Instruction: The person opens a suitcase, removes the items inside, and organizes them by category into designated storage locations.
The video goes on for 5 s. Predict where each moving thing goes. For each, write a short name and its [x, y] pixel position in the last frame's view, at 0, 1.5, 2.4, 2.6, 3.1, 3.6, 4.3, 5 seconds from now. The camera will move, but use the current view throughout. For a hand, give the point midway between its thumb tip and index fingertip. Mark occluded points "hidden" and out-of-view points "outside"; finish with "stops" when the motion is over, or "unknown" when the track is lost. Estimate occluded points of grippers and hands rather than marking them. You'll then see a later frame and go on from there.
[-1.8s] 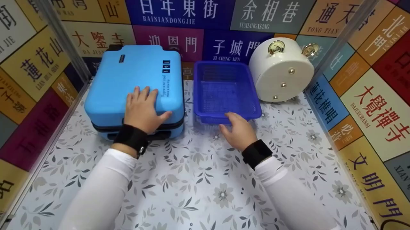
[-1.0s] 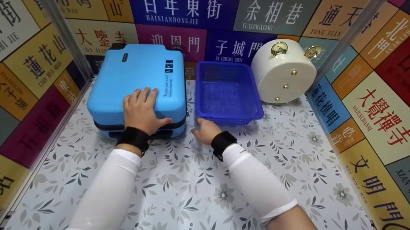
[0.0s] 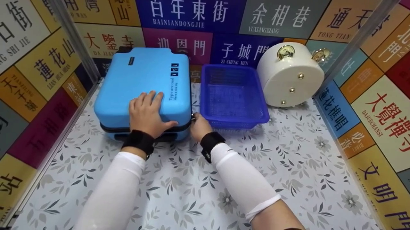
left hand: [174, 105] [174, 105] [134, 92] [133, 98] [132, 99] [136, 109] [144, 112] [151, 114]
right hand: [196, 115] [196, 115] [192, 128] [192, 127] [192, 126] [193, 127] [188, 124] [185, 124]

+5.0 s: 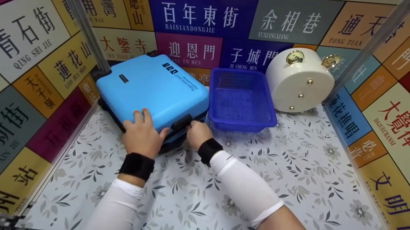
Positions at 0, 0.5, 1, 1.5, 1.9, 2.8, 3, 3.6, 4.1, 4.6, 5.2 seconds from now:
right hand: [193, 126] [194, 124] [189, 129] [192, 125] [197, 118] [193, 130] [194, 129] [199, 128] [201, 129] stops

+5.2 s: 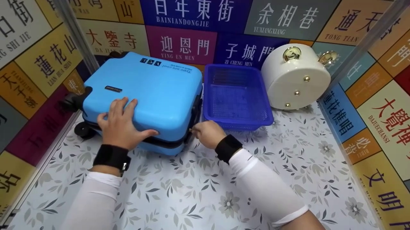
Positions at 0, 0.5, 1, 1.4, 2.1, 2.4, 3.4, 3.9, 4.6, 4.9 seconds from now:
right hand: [198, 129] [196, 132] [196, 134] [193, 136] [189, 139] [196, 132] [197, 130] [193, 128] [188, 128] [188, 124]

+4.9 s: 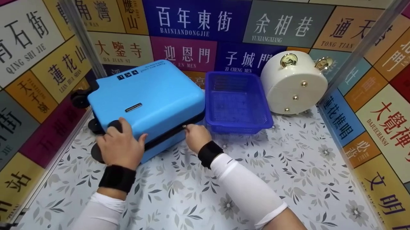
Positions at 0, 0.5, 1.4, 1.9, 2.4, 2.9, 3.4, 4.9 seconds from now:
left hand: [138, 122] [147, 126] [140, 123] [141, 122] [146, 120] [152, 116] [144, 114] [121, 109]

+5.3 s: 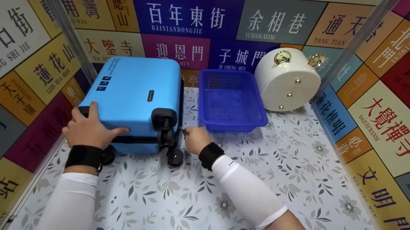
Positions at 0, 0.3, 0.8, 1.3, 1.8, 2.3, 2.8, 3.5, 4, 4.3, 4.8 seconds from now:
left hand: [116, 111] [119, 112] [121, 113] [123, 114] [123, 114] [124, 115] [124, 115] [131, 123] [129, 113] [131, 114] [134, 116]
right hand: [190, 132] [192, 131] [191, 135] [191, 133] [192, 134] [192, 134] [183, 136] [191, 127] stops

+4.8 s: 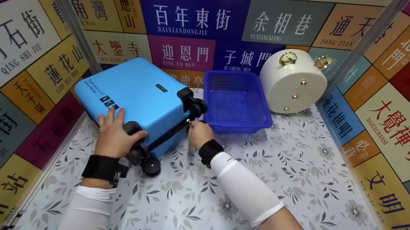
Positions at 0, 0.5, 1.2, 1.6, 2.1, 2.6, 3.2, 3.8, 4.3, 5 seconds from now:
light blue suitcase: [135, 105] [131, 107] [130, 107] [131, 107] [130, 107] [126, 109] [128, 109] stops
left hand: [140, 116] [142, 119] [139, 129] [139, 130] unknown
right hand: [194, 124] [192, 122] [193, 122] [193, 122] [189, 126] [190, 122] [189, 127] [190, 134] [192, 134] [197, 133]

